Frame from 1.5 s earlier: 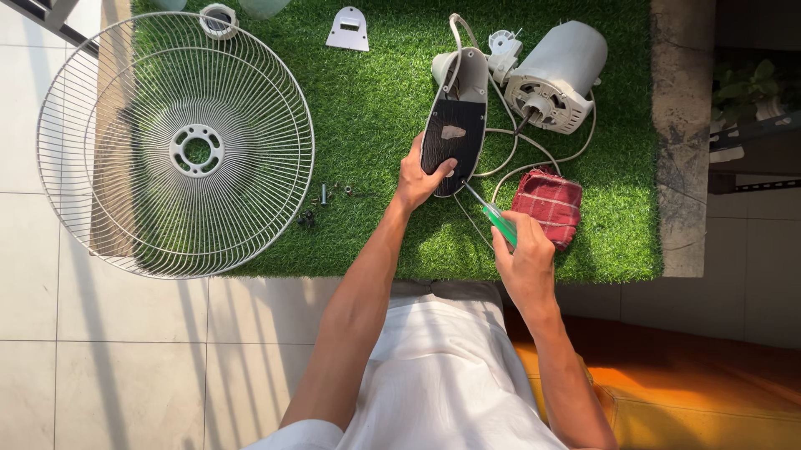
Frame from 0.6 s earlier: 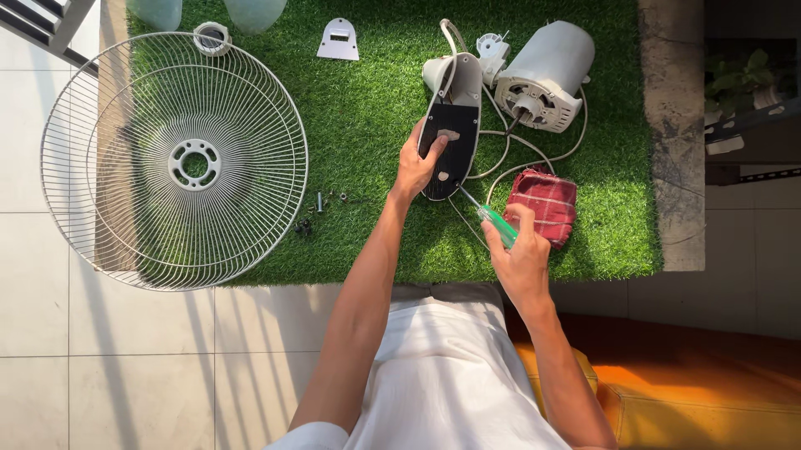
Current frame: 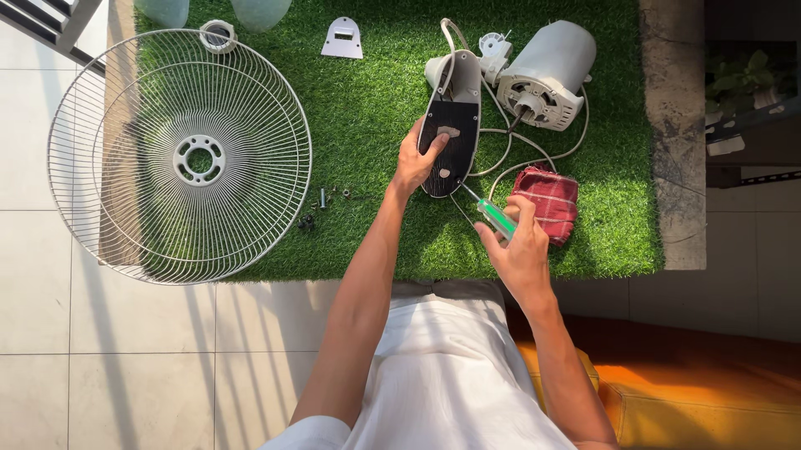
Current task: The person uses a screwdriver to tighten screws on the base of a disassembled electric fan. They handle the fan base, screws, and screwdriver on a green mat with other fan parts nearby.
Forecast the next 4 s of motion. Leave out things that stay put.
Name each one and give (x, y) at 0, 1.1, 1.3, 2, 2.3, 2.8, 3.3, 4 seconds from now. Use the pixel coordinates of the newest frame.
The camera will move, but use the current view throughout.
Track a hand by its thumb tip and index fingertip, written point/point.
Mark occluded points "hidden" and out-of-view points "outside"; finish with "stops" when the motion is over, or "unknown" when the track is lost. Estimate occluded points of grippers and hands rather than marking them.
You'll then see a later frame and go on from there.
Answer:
right hand: (483, 224)/(507, 203) (491, 227)/(496, 211) (490, 233)/(490, 215) (489, 220)/(497, 206) (482, 211)/(501, 204) (487, 216)/(499, 205) (496, 220)/(507, 198) (493, 224)/(509, 200)

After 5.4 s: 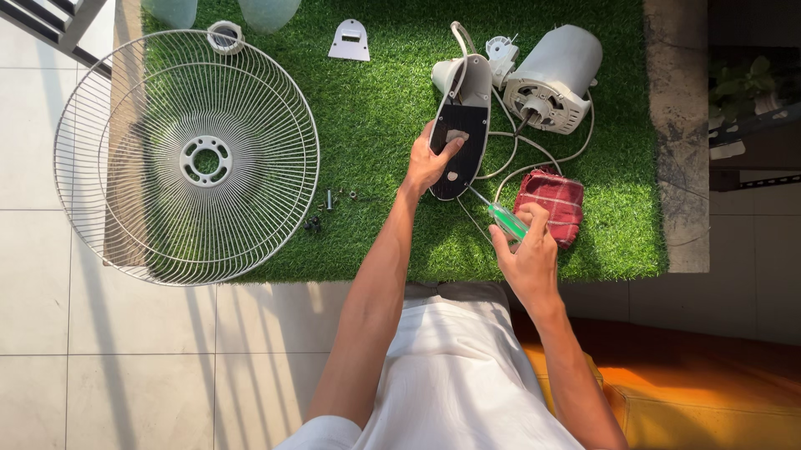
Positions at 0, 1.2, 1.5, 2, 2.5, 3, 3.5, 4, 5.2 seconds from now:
right hand: (498, 226)/(519, 210) (503, 228)/(510, 215) (500, 217)/(514, 210) (498, 230)/(506, 213) (497, 217)/(513, 214) (495, 222)/(507, 210) (488, 214)/(510, 203) (495, 222)/(504, 213) (494, 223)/(503, 214)

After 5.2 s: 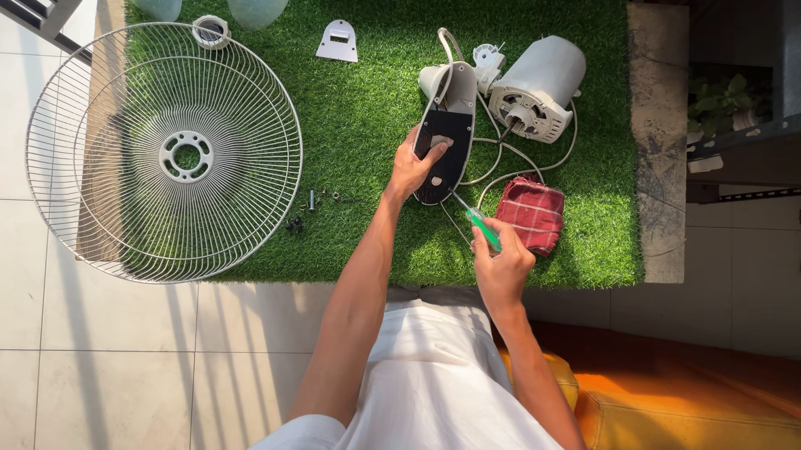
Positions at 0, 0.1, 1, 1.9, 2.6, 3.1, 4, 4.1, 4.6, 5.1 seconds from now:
left hand: (445, 145)/(448, 142) (446, 147)/(447, 143) (443, 146)/(435, 127) (444, 144)/(438, 128) (444, 146)/(438, 134) (450, 143)/(433, 133) (448, 142)/(443, 130) stops
right hand: (476, 229)/(485, 220) (476, 228)/(485, 220) (482, 228)/(483, 214) (476, 220)/(488, 211) (482, 230)/(489, 219) (475, 228)/(481, 214) (478, 222)/(483, 208) (479, 219)/(484, 207) (482, 215)/(496, 205) (477, 227)/(482, 216)

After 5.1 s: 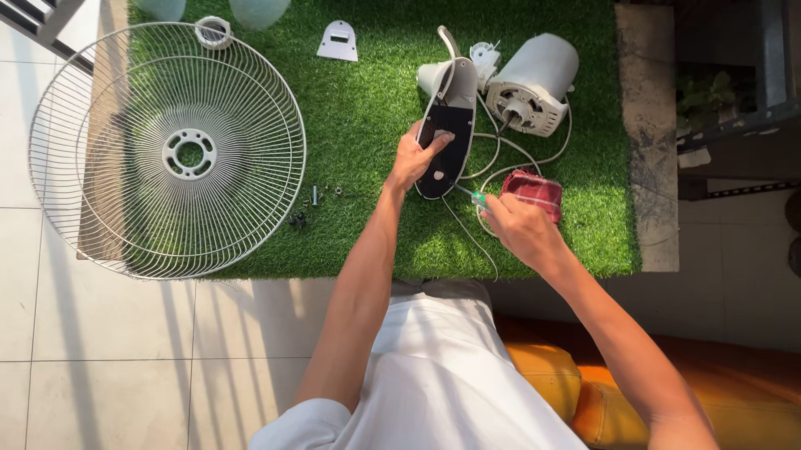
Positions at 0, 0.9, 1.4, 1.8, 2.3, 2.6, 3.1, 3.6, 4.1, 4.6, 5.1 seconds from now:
green-handled screwdriver: (478, 199) (481, 208) (502, 211) (517, 194) (424, 201) (376, 202) (250, 240) (242, 246) (323, 222) (378, 229) (389, 232)
small black screw: hidden hidden hidden hidden hidden hidden hidden (294, 218) (356, 174) (405, 166) (413, 172)
left hand: (449, 138)/(444, 127) (443, 139)/(437, 129) (440, 139)/(436, 131) (425, 147)/(408, 131) (426, 200)/(424, 180) (376, 209)/(374, 189) (257, 248)/(241, 229) (252, 257)/(239, 240) (331, 247)/(320, 220) (380, 250)/(376, 225) (384, 253)/(387, 225)
right hand: (483, 216)/(488, 205) (483, 221)/(496, 209) (512, 227)/(525, 211) (534, 221)/(524, 210) (427, 231)/(426, 211) (399, 230)/(390, 226) (306, 224)/(296, 215) (302, 222)/(301, 213) (363, 172)/(357, 165) (414, 166)/(403, 161) (422, 173)/(412, 166)

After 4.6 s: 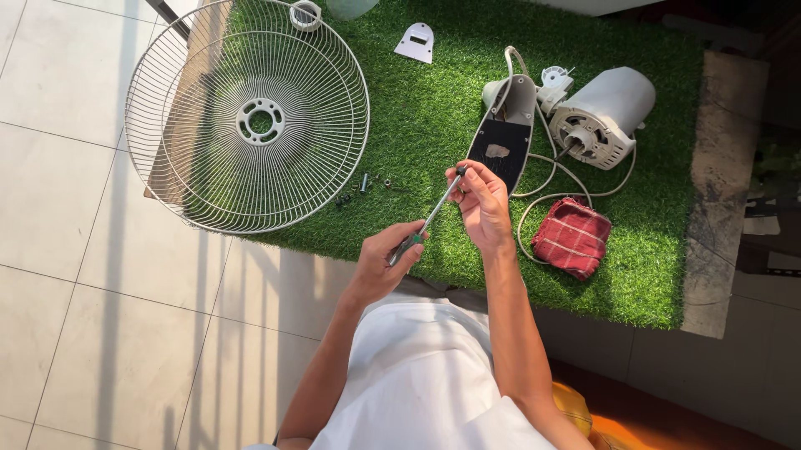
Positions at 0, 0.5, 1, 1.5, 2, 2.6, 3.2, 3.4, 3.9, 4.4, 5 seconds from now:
green-handled screwdriver: (424, 226) (433, 231) (433, 228) (411, 226) (408, 230) (418, 231) (427, 225) (427, 225) (434, 218) stops
white fan base with black plate: (502, 143) (502, 143) (502, 143) (500, 143) (468, 140) (486, 139) (482, 139) stops
small black screw: (462, 171) (469, 178) (467, 179) (434, 172) (434, 180) (444, 193) (454, 188) (454, 189) (456, 189) (460, 187) (463, 189)
left hand: (422, 247)/(423, 222) (425, 251)/(434, 224) (425, 248)/(432, 224) (405, 244)/(410, 221) (406, 245)/(410, 224) (416, 251)/(416, 226) (425, 244)/(424, 222) (425, 243)/(423, 223) (437, 230)/(432, 223) (443, 231)/(444, 215) (439, 228)/(434, 209)
right hand: (471, 172)/(461, 166) (477, 181)/(469, 172) (476, 187)/(467, 173) (492, 162)/(503, 151) (466, 159)/(475, 151) (479, 160)/(483, 153) stops

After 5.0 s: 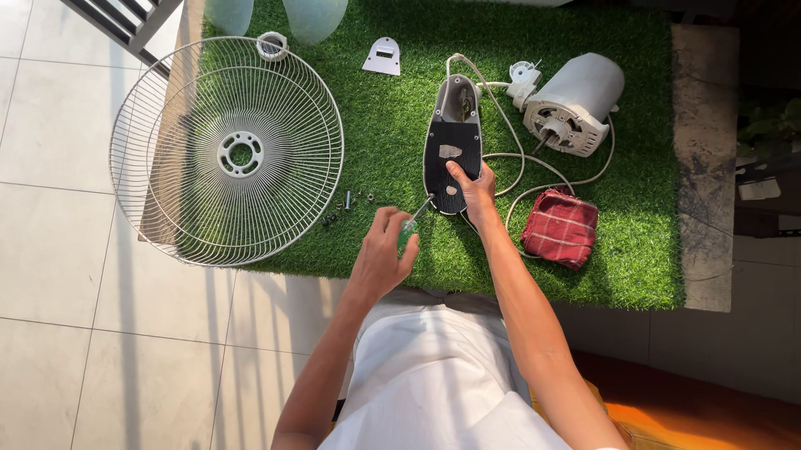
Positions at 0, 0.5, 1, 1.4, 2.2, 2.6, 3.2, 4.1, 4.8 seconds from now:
green-handled screwdriver: (411, 222) (408, 219) (412, 219) (416, 216) (419, 221) (420, 217) (423, 213) (431, 211) (430, 212)
small black screw: (432, 196) (429, 196) (433, 195) (434, 193) (436, 193) (438, 193) (439, 190) (445, 189) (451, 190)
left hand: (414, 237)/(406, 219) (407, 234)/(408, 222) (417, 227)/(406, 222) (416, 235)/(416, 219) (418, 238)/(414, 223) (424, 235)/(413, 215) (416, 239)/(423, 212) (426, 232)/(427, 205) (427, 228)/(425, 212)

